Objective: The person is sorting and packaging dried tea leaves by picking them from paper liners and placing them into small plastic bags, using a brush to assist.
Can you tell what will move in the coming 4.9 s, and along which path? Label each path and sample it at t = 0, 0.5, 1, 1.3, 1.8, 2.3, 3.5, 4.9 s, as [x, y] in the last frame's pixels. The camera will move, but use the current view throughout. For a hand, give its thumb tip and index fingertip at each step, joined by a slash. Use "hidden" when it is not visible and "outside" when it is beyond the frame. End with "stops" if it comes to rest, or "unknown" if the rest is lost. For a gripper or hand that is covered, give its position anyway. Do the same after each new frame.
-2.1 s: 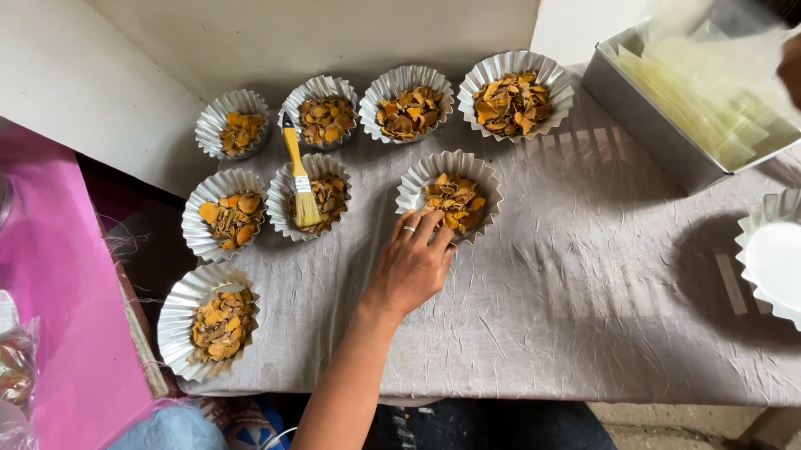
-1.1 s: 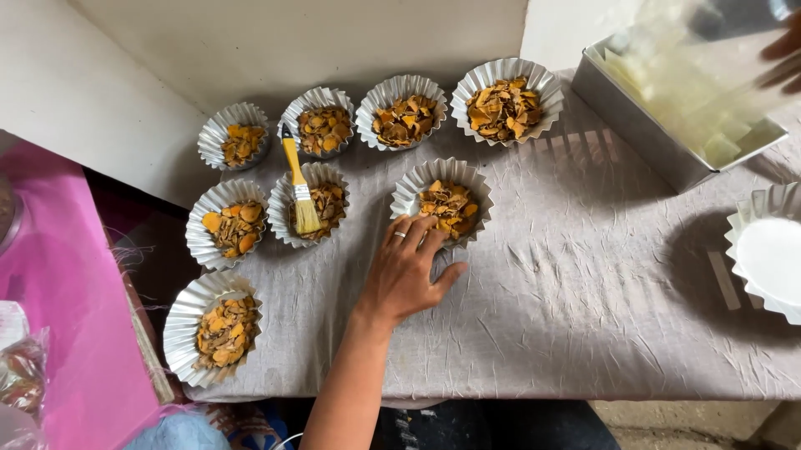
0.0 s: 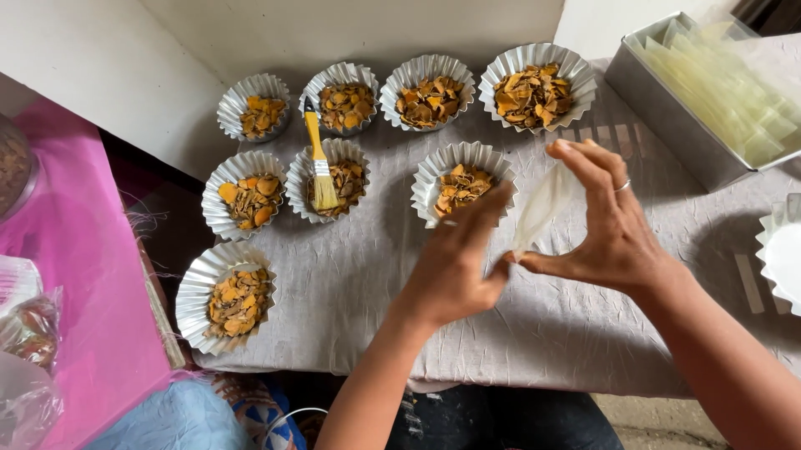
small clear plastic bag: [543, 207] [529, 204] [550, 180] [545, 186] [546, 183] [522, 170] [508, 181] [508, 181]
handful of dried orange slices: hidden hidden hidden [483, 196] [481, 189] [470, 149] [465, 180] [497, 189]
left hand: [515, 266]/[511, 195] [519, 227]/[517, 192] [458, 213]/[478, 185] [470, 216]/[469, 203] [477, 194]/[467, 202] [465, 159]/[459, 172] [466, 186]/[461, 196] [507, 218]/[492, 184]
right hand: [515, 262]/[559, 153] [516, 236]/[545, 162] [535, 213]/[549, 131] [530, 217]/[540, 138] [533, 218]/[538, 138] [506, 212]/[519, 118] [486, 217]/[497, 133] [505, 216]/[507, 133]

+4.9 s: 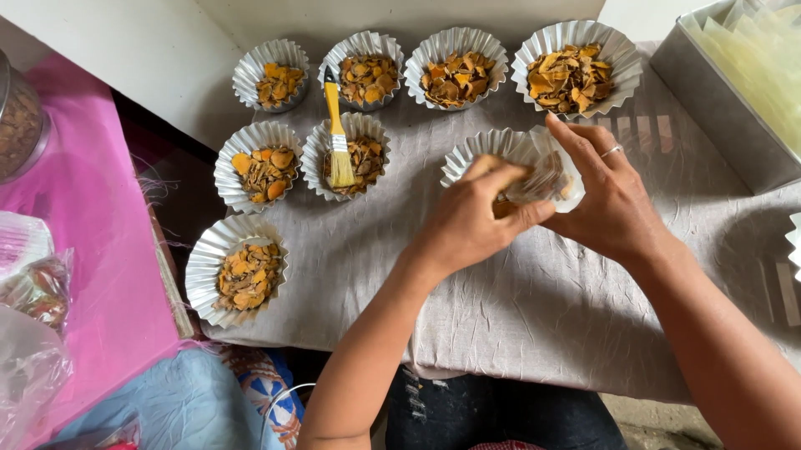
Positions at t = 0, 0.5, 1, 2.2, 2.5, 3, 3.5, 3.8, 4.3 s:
small clear plastic bag: [547, 172] [530, 152] [523, 163] [563, 129] [627, 138] [623, 132] [572, 147] [558, 161] [547, 163]
handful of dried orange slices: [536, 181] [522, 162] [529, 178] [567, 147] [634, 160] [639, 150] [595, 154] [573, 167] [559, 173]
handful of dried orange slices: hidden hidden hidden hidden hidden [503, 191] [490, 153] [502, 159] [501, 159]
left hand: [546, 213]/[528, 175] [483, 170]/[491, 159] [509, 185]/[515, 171] [547, 167]/[547, 156] [543, 160]/[536, 112] [469, 209]/[497, 197] [510, 163]/[506, 144] [519, 169]/[518, 151] [517, 163]/[513, 147]
right hand: [537, 210]/[551, 121] [588, 158]/[582, 112] [601, 129]/[557, 124] [552, 192]/[652, 83] [566, 176]/[678, 87] [585, 170]/[666, 89] [564, 185]/[591, 106] [542, 200]/[566, 119] [532, 201]/[556, 123]

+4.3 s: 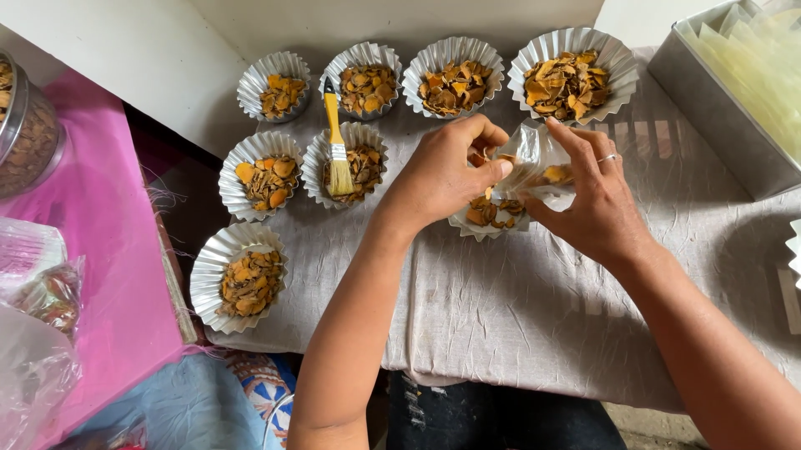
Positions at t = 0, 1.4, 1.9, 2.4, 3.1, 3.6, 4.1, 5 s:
small clear plastic bag: [541, 165] [565, 148] [572, 148] [567, 150] [554, 163] [559, 163] [553, 163] [569, 156]
handful of dried orange slices: hidden [513, 197] [513, 202] [512, 206] [496, 101] [524, 132] [518, 147] [552, 160]
left hand: [509, 166]/[504, 150] [500, 218]/[510, 186] [517, 213]/[508, 190] [502, 210]/[512, 198] [508, 113]/[491, 111] [525, 148]/[510, 137] [521, 151]/[512, 162] [546, 174]/[556, 151]
right hand: [527, 203]/[548, 125] [541, 189]/[589, 100] [546, 187]/[595, 97] [547, 190]/[583, 104] [537, 204]/[560, 126] [539, 203]/[561, 125] [533, 202]/[557, 125] [532, 193]/[586, 101]

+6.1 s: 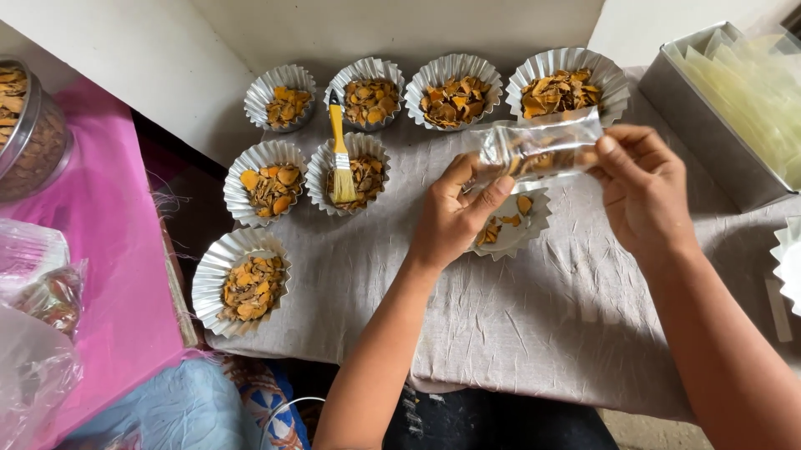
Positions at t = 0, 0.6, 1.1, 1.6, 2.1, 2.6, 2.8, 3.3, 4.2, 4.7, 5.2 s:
small clear plastic bag: [538, 150] [534, 155] [552, 163] [557, 165] [558, 186] [548, 184] [554, 172] [551, 166] [558, 171] [548, 159] [587, 169]
left hand: [507, 187]/[507, 176] [503, 179]/[495, 174] [517, 192]/[528, 183] [524, 209]/[529, 184] [545, 247]/[547, 187] [545, 236]/[537, 172] [533, 222]/[513, 179] [526, 221]/[510, 174] [525, 229]/[520, 185] [510, 196]/[518, 177] [541, 200]/[537, 160]
right hand: [604, 149]/[607, 138] [595, 150]/[595, 155] [577, 169]/[600, 145] [579, 164]/[596, 131] [577, 160]/[604, 145] [588, 149]/[565, 140] [599, 139]/[572, 133] [611, 139]/[591, 113] [621, 135]/[618, 153] [603, 142]/[622, 134] [546, 191]/[615, 121]

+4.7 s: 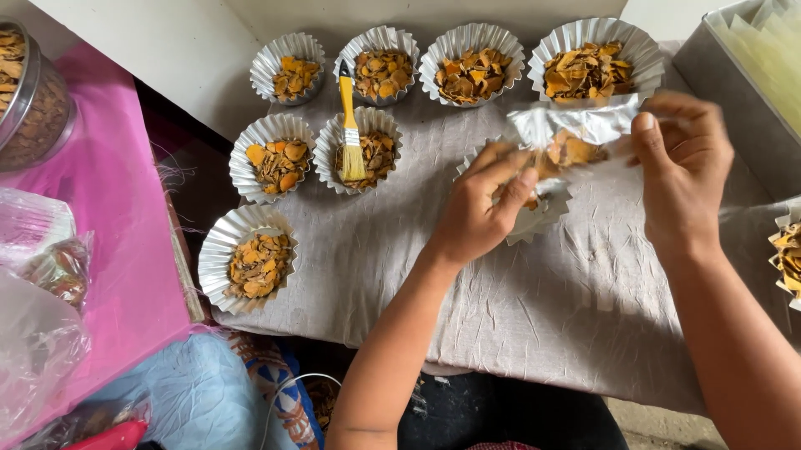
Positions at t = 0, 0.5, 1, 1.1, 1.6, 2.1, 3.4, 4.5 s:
small clear plastic bag: [573, 140] [616, 151] [616, 139] [617, 138] [606, 147] [597, 154] [583, 156] [578, 161]
small pinch of dried orange slices: [517, 207] [522, 203] [526, 200] [530, 199] [524, 193] [515, 187] hidden hidden
left hand: [531, 179]/[539, 159] [568, 184]/[563, 140] [502, 205]/[513, 198] [515, 204]/[525, 193] [496, 219]/[526, 198] [506, 197]/[516, 198] [476, 227]/[496, 223] [559, 133]/[567, 119]
right hand: [635, 123]/[656, 114] [569, 175]/[652, 99] [571, 167]/[649, 87] [571, 167]/[648, 87] [566, 177]/[629, 93] [564, 191]/[617, 106] [553, 197]/[605, 103] [548, 198]/[598, 110]

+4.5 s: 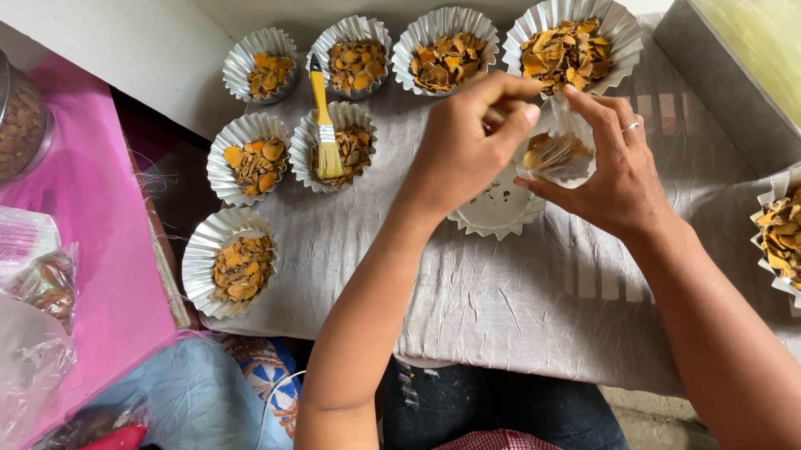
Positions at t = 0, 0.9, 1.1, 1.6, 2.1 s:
small clear plastic bag: [554, 145] [554, 201] [563, 235] [559, 273] [544, 278]
left hand: [528, 118]/[536, 102] [515, 188]/[510, 177] [533, 241]/[530, 214] [527, 284]/[536, 268] [526, 292]/[524, 275]
right hand: [527, 184]/[571, 91] [592, 173]/[580, 138] [605, 208]/[572, 194] [594, 250]/[561, 237] [564, 289]/[550, 267]

